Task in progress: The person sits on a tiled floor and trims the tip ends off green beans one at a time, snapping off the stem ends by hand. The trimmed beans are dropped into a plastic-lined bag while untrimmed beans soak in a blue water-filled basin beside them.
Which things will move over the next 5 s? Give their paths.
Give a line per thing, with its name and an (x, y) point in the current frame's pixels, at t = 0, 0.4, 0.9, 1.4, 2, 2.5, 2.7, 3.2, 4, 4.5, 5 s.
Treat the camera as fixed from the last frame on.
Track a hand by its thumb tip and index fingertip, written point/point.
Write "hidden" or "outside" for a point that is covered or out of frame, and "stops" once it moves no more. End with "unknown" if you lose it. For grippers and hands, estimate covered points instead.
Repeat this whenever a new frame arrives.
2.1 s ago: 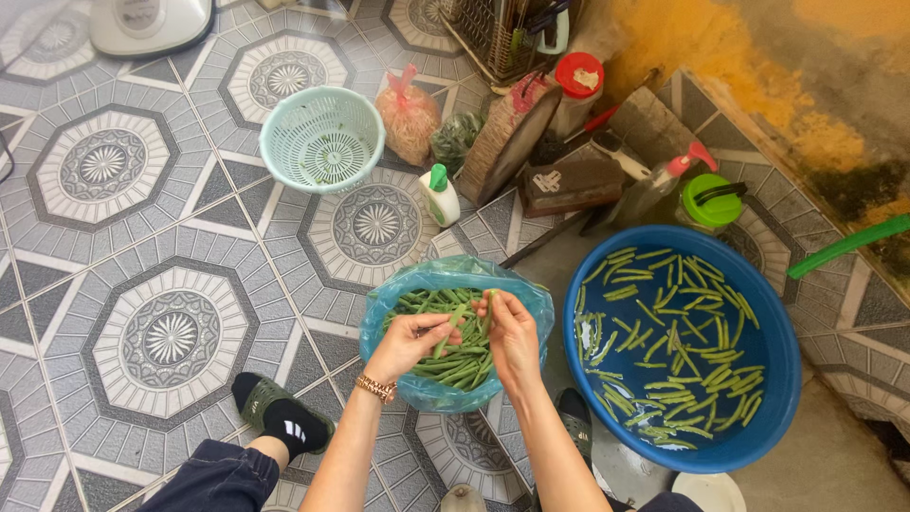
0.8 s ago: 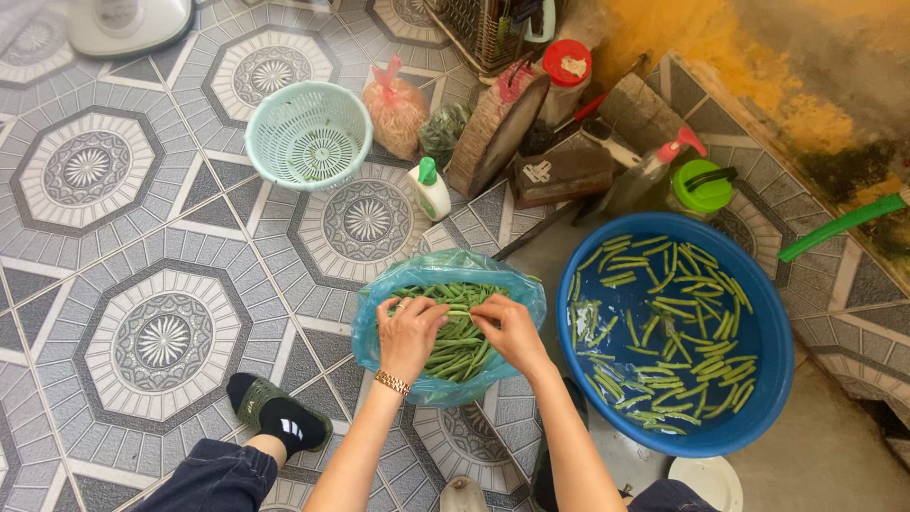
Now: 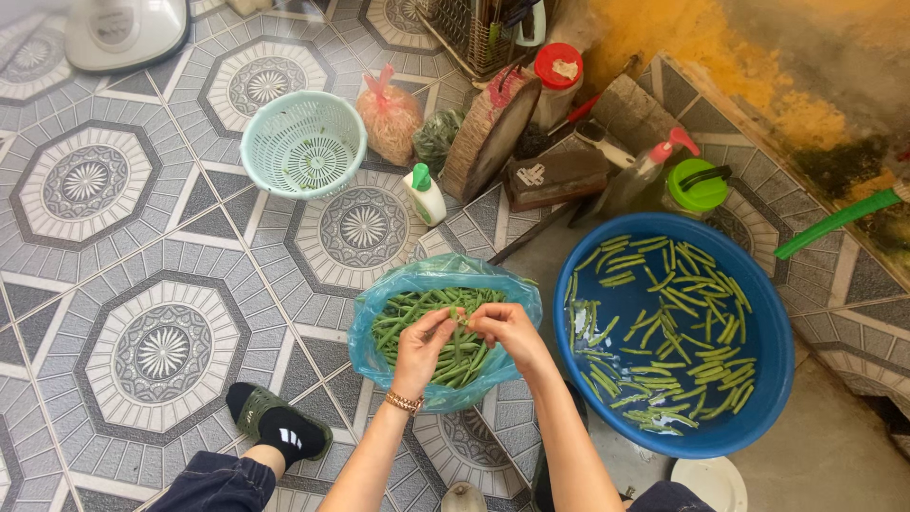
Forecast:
green bean: (456, 314) (422, 307) (409, 300) (408, 295) (426, 301) (418, 313) (423, 320) (423, 318) (469, 307) hidden hidden
left hand: (455, 318)/(462, 306) (390, 293)/(395, 283) (376, 291)/(381, 280) (415, 299)/(411, 282) (426, 306)/(433, 292) (406, 330)/(420, 322) (408, 330)/(414, 322) (402, 333)/(406, 322) (448, 308)/(454, 291) (473, 337)/(479, 331) (453, 337)/(454, 324)
right hand: (470, 322)/(468, 330) (479, 329)/(478, 338) (454, 323)/(454, 307) (447, 319)/(448, 315) (450, 329)/(447, 326) (477, 321)/(475, 305) (460, 319)/(460, 306) (473, 325)/(474, 299) (493, 293)/(480, 287) (580, 273)/(582, 263) (470, 324)/(467, 318)

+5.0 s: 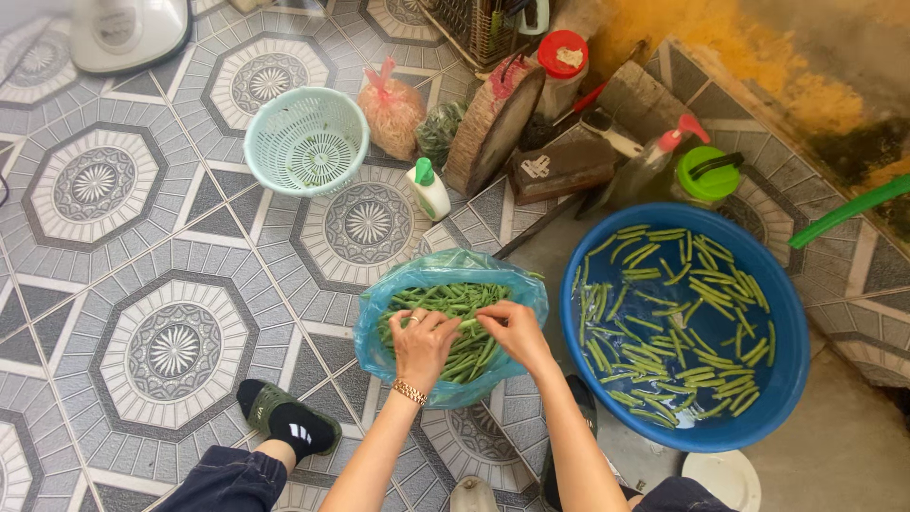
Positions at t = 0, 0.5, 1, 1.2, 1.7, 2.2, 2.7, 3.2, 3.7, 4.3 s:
green bean: (459, 324) (464, 313) (412, 301) (418, 302) (445, 309) (453, 309) (454, 304) (499, 306) hidden hidden
left hand: (460, 332)/(460, 319) (465, 325)/(460, 312) (395, 292)/(395, 279) (404, 291)/(404, 277) (433, 300)/(441, 297) (436, 304)/(440, 299) (439, 308)/(440, 306) (459, 293)/(465, 273) (499, 328)/(500, 316) (415, 306)/(424, 299)
right hand: (476, 318)/(473, 312) (476, 309)/(468, 309) (466, 319)/(455, 317) (463, 317)/(454, 319) (470, 315)/(463, 312) (479, 317)/(472, 302) (461, 310)/(455, 306) (517, 280)/(502, 281) (597, 277)/(598, 267) (488, 303)/(479, 301)

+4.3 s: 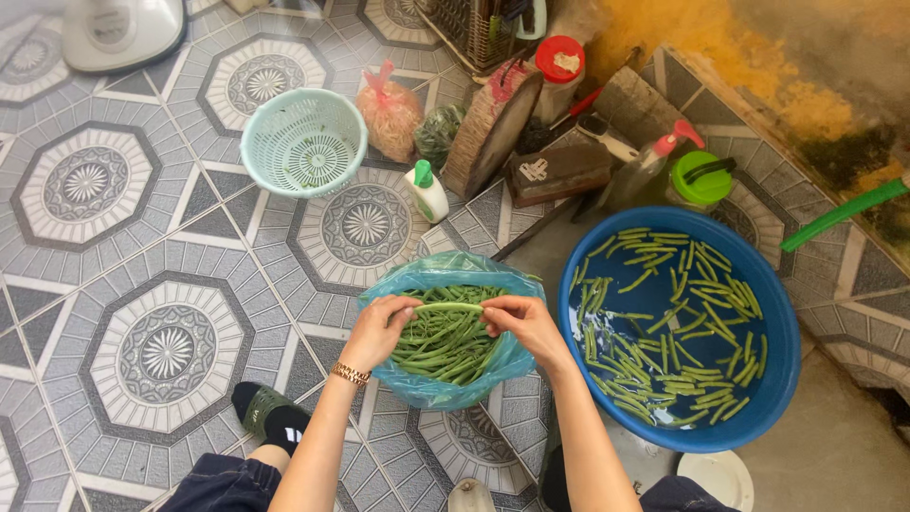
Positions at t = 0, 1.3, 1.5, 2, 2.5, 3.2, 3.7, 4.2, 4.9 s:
green bean: (448, 306) (428, 298) (448, 314) (427, 299) (450, 304) (486, 309) hidden hidden hidden
left hand: (413, 308)/(422, 301) (421, 292)/(430, 285) (437, 296)/(452, 294) (451, 312)/(452, 298) (455, 305)/(456, 297) (485, 308)/(480, 283) (412, 314)/(407, 297) (451, 323)/(439, 311) (414, 316)/(414, 306)
right hand: (486, 306)/(477, 303) (459, 326)/(452, 321) (458, 324)/(454, 317) (457, 312)/(446, 297) (475, 294)/(461, 296) (510, 274)/(505, 271) (493, 314)/(498, 311) (479, 323)/(497, 319) (539, 327)/(548, 319)

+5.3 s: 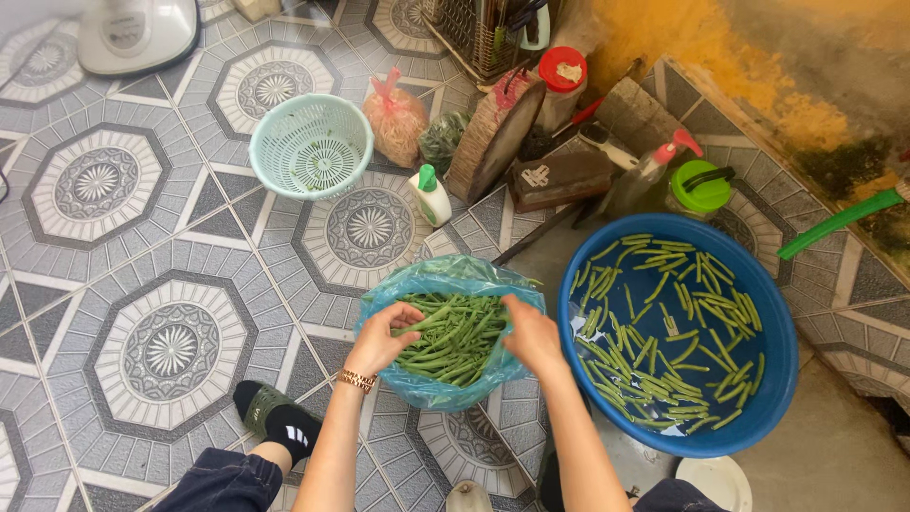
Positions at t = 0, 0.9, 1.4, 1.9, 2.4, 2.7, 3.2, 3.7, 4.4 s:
long green bean: (422, 323) (446, 321) (457, 311) (455, 315) (481, 284) (467, 262) (507, 224) (482, 229) (482, 228)
left hand: (426, 330)/(427, 312) (437, 329)/(440, 312) (423, 319)/(424, 307) (441, 347)/(440, 324) (431, 303)/(440, 291) (435, 250)/(449, 223) (446, 283)/(443, 270) (422, 317)/(420, 312) (423, 328)/(422, 310)
right hand: (502, 333)/(500, 297) (469, 324)/(468, 314) (479, 305)/(476, 309) (482, 314)/(480, 311) (503, 251)/(504, 249) (496, 257)/(494, 254) (541, 227)/(540, 224) (496, 233)/(494, 224) (470, 301)/(470, 312)

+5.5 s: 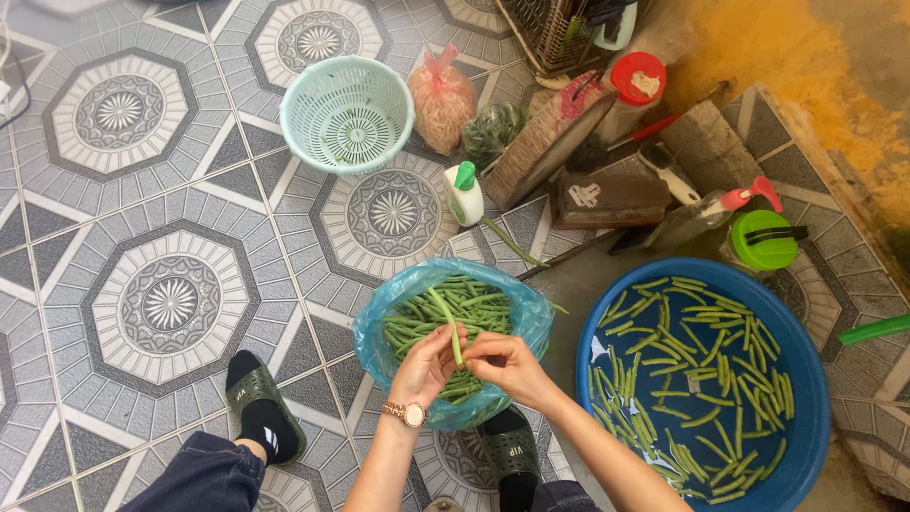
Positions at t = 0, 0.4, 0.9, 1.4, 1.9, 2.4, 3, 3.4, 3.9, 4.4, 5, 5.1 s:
green bean: (451, 321) (461, 333) (485, 356) hidden hidden hidden hidden hidden hidden hidden hidden hidden
green bean: hidden hidden hidden hidden (444, 317) (475, 340) (443, 321) (470, 352) (460, 358) (468, 350) (517, 319) (525, 320)
left hand: (448, 321)/(462, 321) (455, 346)/(460, 338) (487, 342)/(486, 320) (438, 305)/(434, 297) (409, 318)/(407, 310) (474, 354)/(479, 339) (451, 333)/(454, 322) (454, 336)/(462, 338) (438, 328)/(451, 327) (450, 336)/(467, 341) (450, 318)/(448, 313) (467, 307)/(468, 293)
right hand: (474, 363)/(465, 360) (485, 353)/(470, 336) (497, 318)/(476, 324) (618, 326)/(623, 318) (483, 327)/(477, 313) (491, 331)/(486, 338) (476, 345)/(470, 344) (483, 353)/(475, 350) (474, 352)/(471, 348) (486, 331)/(484, 328) (512, 314)/(504, 303) (517, 319)/(508, 298)

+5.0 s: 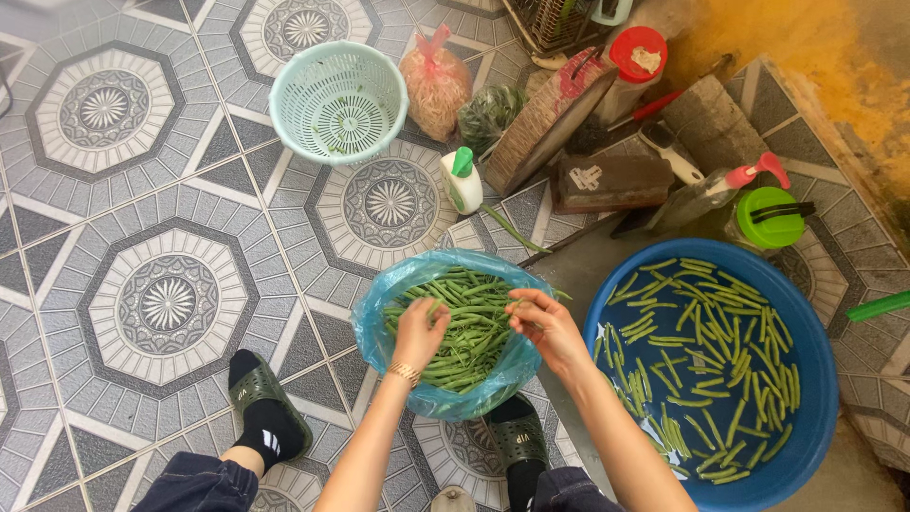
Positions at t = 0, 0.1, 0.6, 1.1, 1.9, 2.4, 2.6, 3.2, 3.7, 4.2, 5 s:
green bean: hidden hidden (466, 321) (466, 334) (459, 319) (448, 313) (465, 345) (454, 316) (539, 326) hidden hidden
left hand: (452, 307)/(450, 302) (469, 296)/(470, 281) (449, 328)/(448, 316) (439, 304)/(424, 259) (448, 312)/(457, 302) (437, 304)/(447, 302) (457, 316)/(470, 319) (459, 319)/(466, 313) (568, 340)/(555, 307) (486, 294)/(486, 280) (433, 328)/(432, 322)
right hand: (515, 301)/(506, 291) (520, 306)/(511, 285) (500, 313)/(493, 307) (500, 329)/(500, 334) (501, 330)/(497, 326) (484, 341)/(473, 338) (482, 335)/(477, 332) (472, 324)/(468, 333) (556, 305)/(526, 307) (653, 329)/(666, 314) (504, 318)/(497, 311)

